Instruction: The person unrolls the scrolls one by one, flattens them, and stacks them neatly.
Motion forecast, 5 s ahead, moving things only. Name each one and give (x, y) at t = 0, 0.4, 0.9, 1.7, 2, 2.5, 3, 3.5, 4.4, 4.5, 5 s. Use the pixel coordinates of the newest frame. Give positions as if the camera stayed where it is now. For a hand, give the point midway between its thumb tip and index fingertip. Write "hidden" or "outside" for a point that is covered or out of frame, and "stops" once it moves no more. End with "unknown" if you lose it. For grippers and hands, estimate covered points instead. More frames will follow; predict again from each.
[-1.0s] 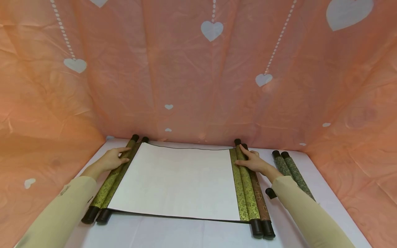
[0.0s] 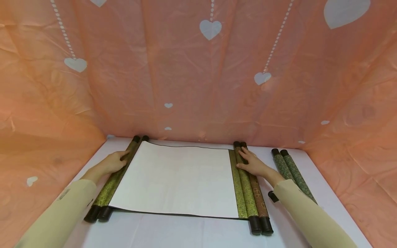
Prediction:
yellow-green patterned scroll: (180, 178) (180, 179) (178, 187) stops
dark green patterned scroll: (298, 182) (298, 182) (298, 182) (298, 182) (298, 182) (298, 182) (306, 194) (303, 195) (300, 180) (297, 178) (270, 172)
left hand: (126, 156) (127, 159) (149, 160) (212, 160) (243, 166) (274, 176) (289, 188) (290, 187) (281, 163) (275, 157) (246, 144)
right hand: (236, 157) (235, 163) (240, 164) (290, 173) (302, 179) (299, 182) (298, 182) (296, 182) (290, 156) (286, 152) (262, 145)

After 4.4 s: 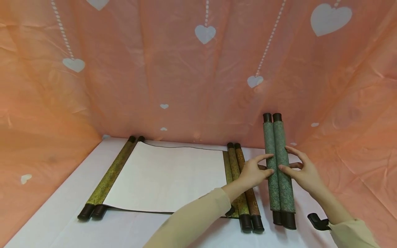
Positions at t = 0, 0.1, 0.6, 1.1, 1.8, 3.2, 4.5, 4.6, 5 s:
dark green patterned scroll: (278, 169) (274, 166) (248, 158) (208, 167) (199, 175) stops
left hand: (272, 163) (267, 157) (238, 144) (202, 145) (194, 148) (193, 148) (185, 149) (183, 148) (178, 147)
right hand: (281, 156) (277, 152) (254, 144) (216, 153) (204, 162) (208, 158) (217, 157) (218, 156) (225, 154)

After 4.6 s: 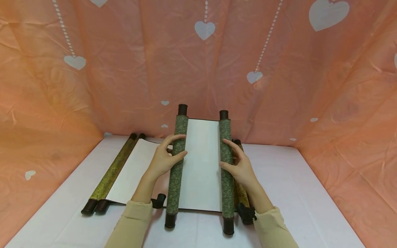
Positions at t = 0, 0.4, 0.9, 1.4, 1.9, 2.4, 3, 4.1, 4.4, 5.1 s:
dark green patterned scroll: (202, 165) (203, 165) (203, 166) (203, 166) (205, 166) (203, 169) (203, 169) (202, 172) stops
left hand: (184, 144) (179, 143) (175, 142) (179, 143) (173, 142) (167, 141) (169, 142) (161, 143) (158, 144) (144, 137)
right hand: (219, 152) (225, 149) (232, 149) (229, 150) (236, 151) (241, 152) (237, 150) (247, 150) (246, 151) (263, 146)

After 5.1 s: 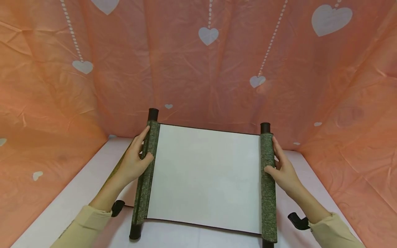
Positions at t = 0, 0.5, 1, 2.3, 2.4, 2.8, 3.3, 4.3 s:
dark green patterned scroll: (207, 177) (207, 179) (207, 179) (210, 183) (210, 183) (210, 185) (208, 187) (201, 187)
left hand: (147, 139) (152, 139) (145, 139) (146, 147) (146, 147) (143, 148) (140, 150) (133, 150)
right hand: (266, 150) (263, 150) (268, 152) (268, 154) (269, 154) (275, 154) (273, 155) (269, 154)

